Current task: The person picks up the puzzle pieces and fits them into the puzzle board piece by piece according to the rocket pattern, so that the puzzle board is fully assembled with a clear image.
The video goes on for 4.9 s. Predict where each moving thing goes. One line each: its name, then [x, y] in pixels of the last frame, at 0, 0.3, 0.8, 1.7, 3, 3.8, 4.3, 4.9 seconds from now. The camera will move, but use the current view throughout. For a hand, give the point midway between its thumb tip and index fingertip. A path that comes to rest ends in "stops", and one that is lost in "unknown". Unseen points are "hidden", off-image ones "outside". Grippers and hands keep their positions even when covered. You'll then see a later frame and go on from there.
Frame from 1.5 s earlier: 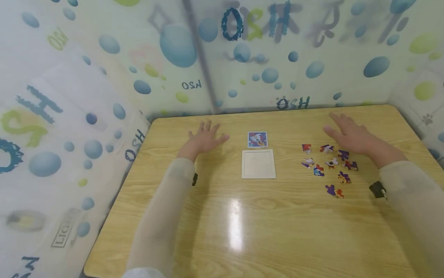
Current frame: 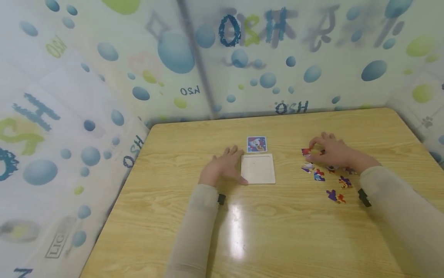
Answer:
red corner puzzle piece: [306, 152] [306, 152] [297, 140] [252, 157] [250, 160] stops
right hand: [305, 154] [304, 154] [294, 144] [249, 160] [247, 163] [271, 145] [316, 141] [325, 152]

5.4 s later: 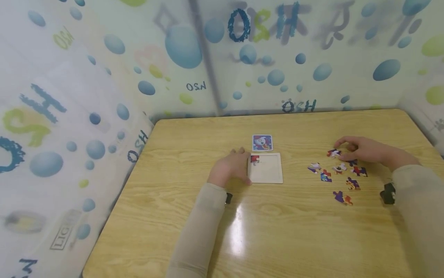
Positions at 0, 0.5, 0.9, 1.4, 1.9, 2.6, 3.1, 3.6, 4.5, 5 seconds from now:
red, white and purple edge puzzle piece: [334, 153] [334, 154] [334, 154] [334, 152] [334, 153] [334, 152] [299, 144] [267, 155] [264, 159] [264, 159]
right hand: [332, 152] [333, 152] [332, 153] [332, 153] [334, 154] [335, 154] [298, 149] [265, 158] [262, 160] [260, 160]

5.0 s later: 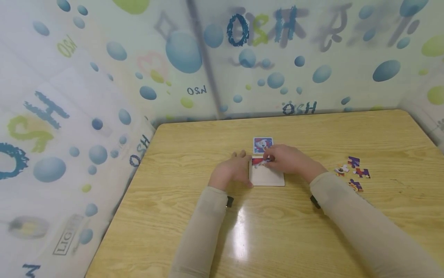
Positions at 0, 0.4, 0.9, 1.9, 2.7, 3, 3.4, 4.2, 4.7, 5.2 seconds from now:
right hand: [261, 163] [261, 162] [265, 156] [310, 151] [342, 155] [348, 157] [355, 159] stops

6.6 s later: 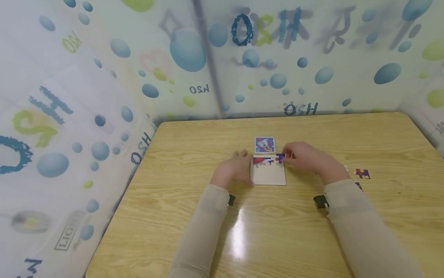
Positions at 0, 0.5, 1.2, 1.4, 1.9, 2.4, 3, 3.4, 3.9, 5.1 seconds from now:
lavender and white puzzle piece: [317, 170] [317, 170] [317, 170] [317, 170] [317, 170] [317, 170] [317, 170] [317, 170] [312, 169] [304, 170]
right hand: [279, 159] [274, 161] [273, 161] [272, 162] [271, 162] [288, 156] [313, 165] [316, 167] [309, 169] [301, 171]

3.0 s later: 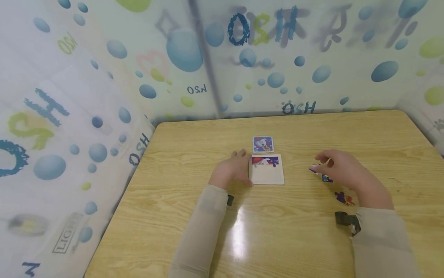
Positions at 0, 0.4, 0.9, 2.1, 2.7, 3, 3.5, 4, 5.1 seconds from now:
lavender and white puzzle piece: [315, 169] [315, 168] [311, 168] [303, 169] [295, 166] [280, 166] [258, 166] stops
right hand: [311, 164] [314, 166] [308, 168] [300, 170] [292, 168] [275, 168] [256, 168] stops

